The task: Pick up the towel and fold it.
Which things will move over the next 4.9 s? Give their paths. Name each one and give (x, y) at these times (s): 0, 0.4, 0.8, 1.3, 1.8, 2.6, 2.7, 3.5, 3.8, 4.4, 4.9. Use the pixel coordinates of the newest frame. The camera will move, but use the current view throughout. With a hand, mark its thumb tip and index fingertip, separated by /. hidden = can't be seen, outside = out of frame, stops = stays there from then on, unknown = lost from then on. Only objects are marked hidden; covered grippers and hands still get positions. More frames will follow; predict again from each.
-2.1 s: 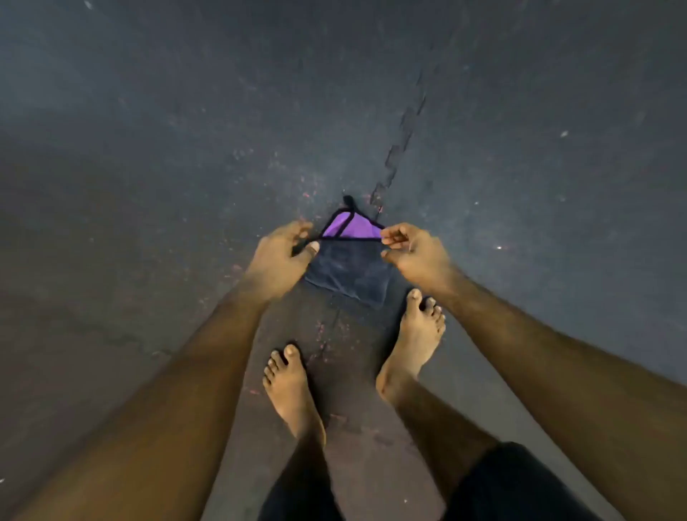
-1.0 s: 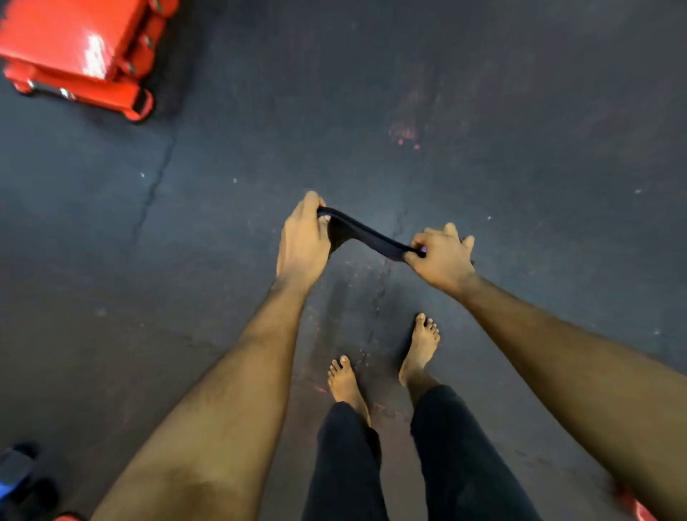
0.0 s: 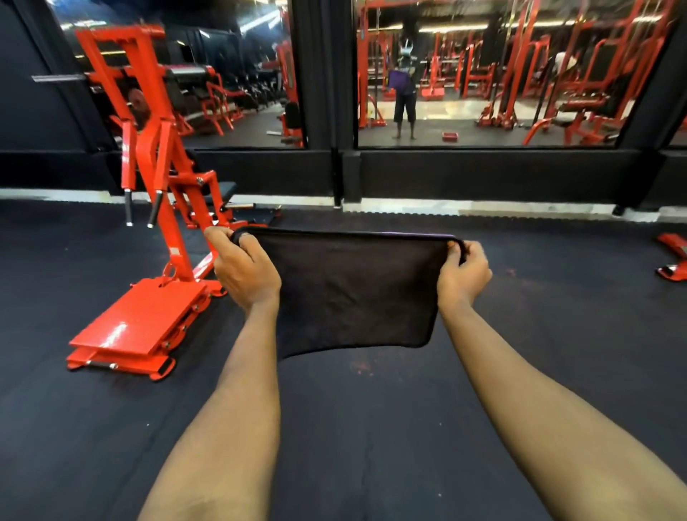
purple and dark gray towel: (352, 290) (389, 322) (379, 342) (375, 348) (352, 325) (349, 338) (343, 332) (337, 333) (309, 320) (322, 317) (330, 275)
left hand: (238, 241)/(234, 238) (314, 253)/(309, 260) (358, 265)/(359, 272) (375, 269)/(363, 275) (327, 267)/(329, 261) (322, 282)/(323, 275) (319, 284)/(319, 277) (305, 284)/(304, 277) (286, 282)/(283, 276) (315, 276)/(308, 259) (291, 222)/(302, 216)
right hand: (462, 242)/(456, 251) (445, 244)/(442, 254) (389, 273)/(379, 278) (366, 280)/(372, 266) (387, 302)/(396, 293) (387, 306)/(374, 296) (388, 309)/(386, 309) (386, 284)/(387, 277) (367, 287)/(366, 292) (319, 249)/(319, 251) (334, 281)/(350, 284)

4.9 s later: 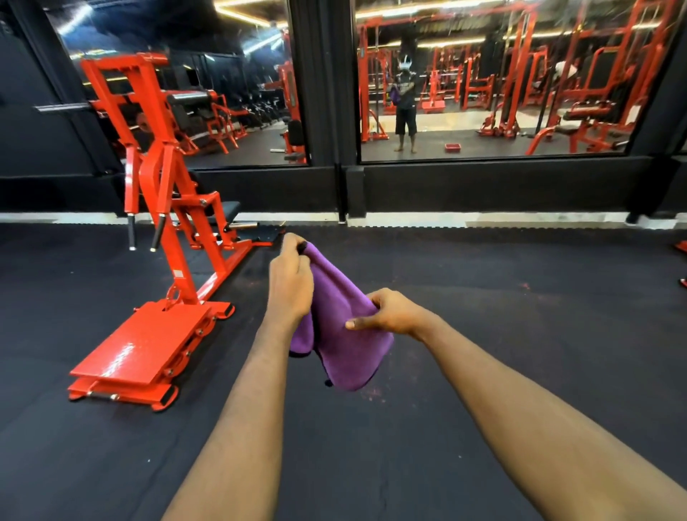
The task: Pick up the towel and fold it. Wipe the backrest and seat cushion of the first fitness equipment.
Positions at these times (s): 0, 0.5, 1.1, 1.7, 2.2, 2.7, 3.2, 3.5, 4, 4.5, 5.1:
purple and dark gray towel: (339, 320) (312, 301) (320, 272) (339, 294) (337, 317) (354, 307) (314, 293) (292, 297) (307, 252) (304, 204) (277, 171)
left hand: (294, 261)/(306, 255) (229, 248)/(228, 252) (221, 236)/(220, 238) (242, 247)/(239, 259) (317, 253)/(321, 265) (310, 298)/(315, 291) (292, 245)/(293, 245) (254, 243)/(254, 249) (261, 231)/(261, 229) (267, 192)/(267, 190) (250, 162)/(250, 160)
right hand: (344, 326)/(362, 325) (377, 280)/(385, 278) (397, 227)/(396, 225) (413, 231)/(414, 238) (336, 273)/(335, 258) (371, 264)/(361, 253) (337, 286)/(340, 273) (312, 256)/(307, 253) (314, 223)/(308, 222) (303, 184)/(302, 184) (276, 156)/(275, 157)

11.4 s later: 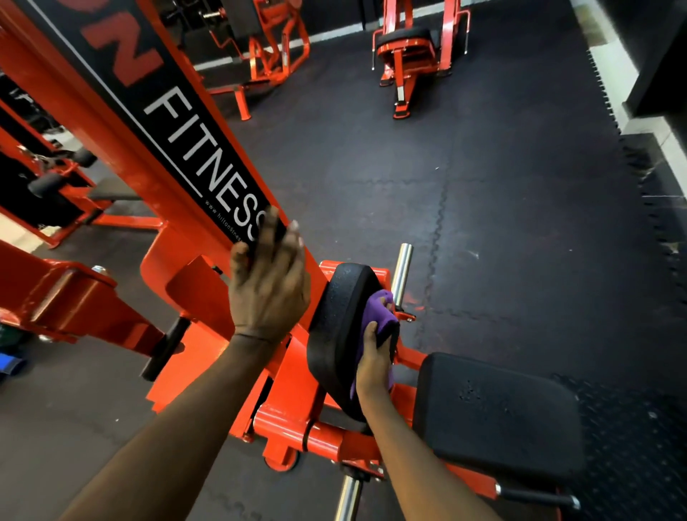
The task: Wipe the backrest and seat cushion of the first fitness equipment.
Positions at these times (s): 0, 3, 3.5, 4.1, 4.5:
purple and dark gray towel: (379, 322) hidden hidden (395, 373) (407, 334)

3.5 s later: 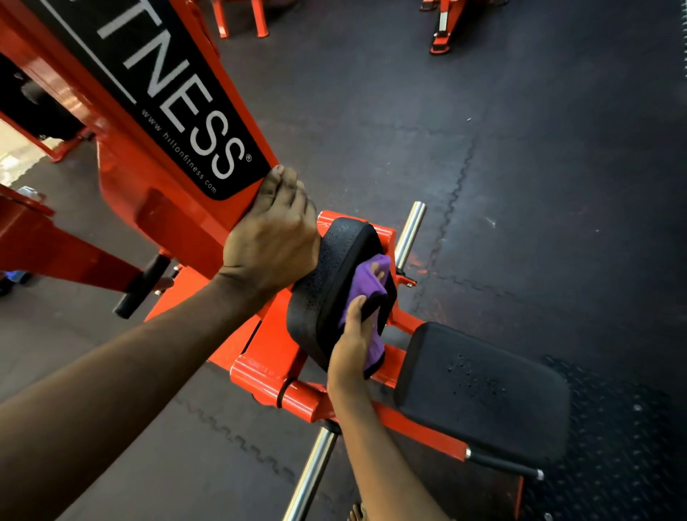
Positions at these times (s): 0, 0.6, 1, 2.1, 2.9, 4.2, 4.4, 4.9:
purple and dark gray towel: hidden (384, 339) (404, 301) (329, 305) (332, 254) (341, 254) (353, 222) (389, 249)

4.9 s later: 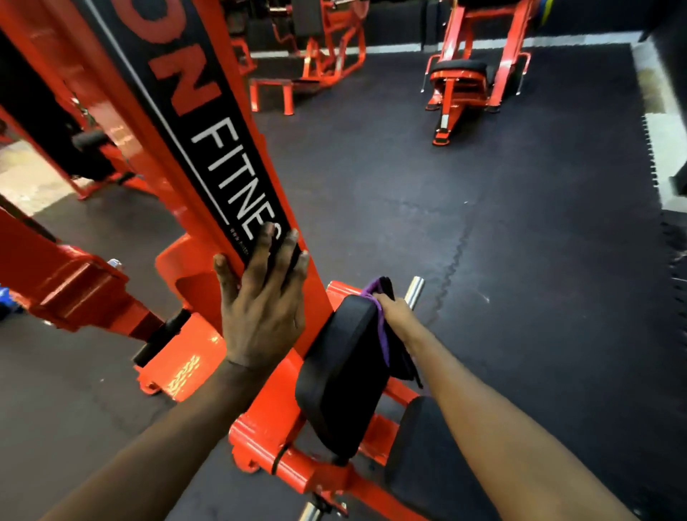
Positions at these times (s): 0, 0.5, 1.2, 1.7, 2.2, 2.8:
purple and dark gray towel: (391, 325) (377, 308) (393, 338) (390, 328) (394, 332) (396, 349)
right hand: (369, 294)/(369, 308) (365, 295)/(361, 302) (380, 315)/(375, 316) (384, 320)/(377, 322) (387, 328)/(380, 329) (391, 345)/(384, 347)

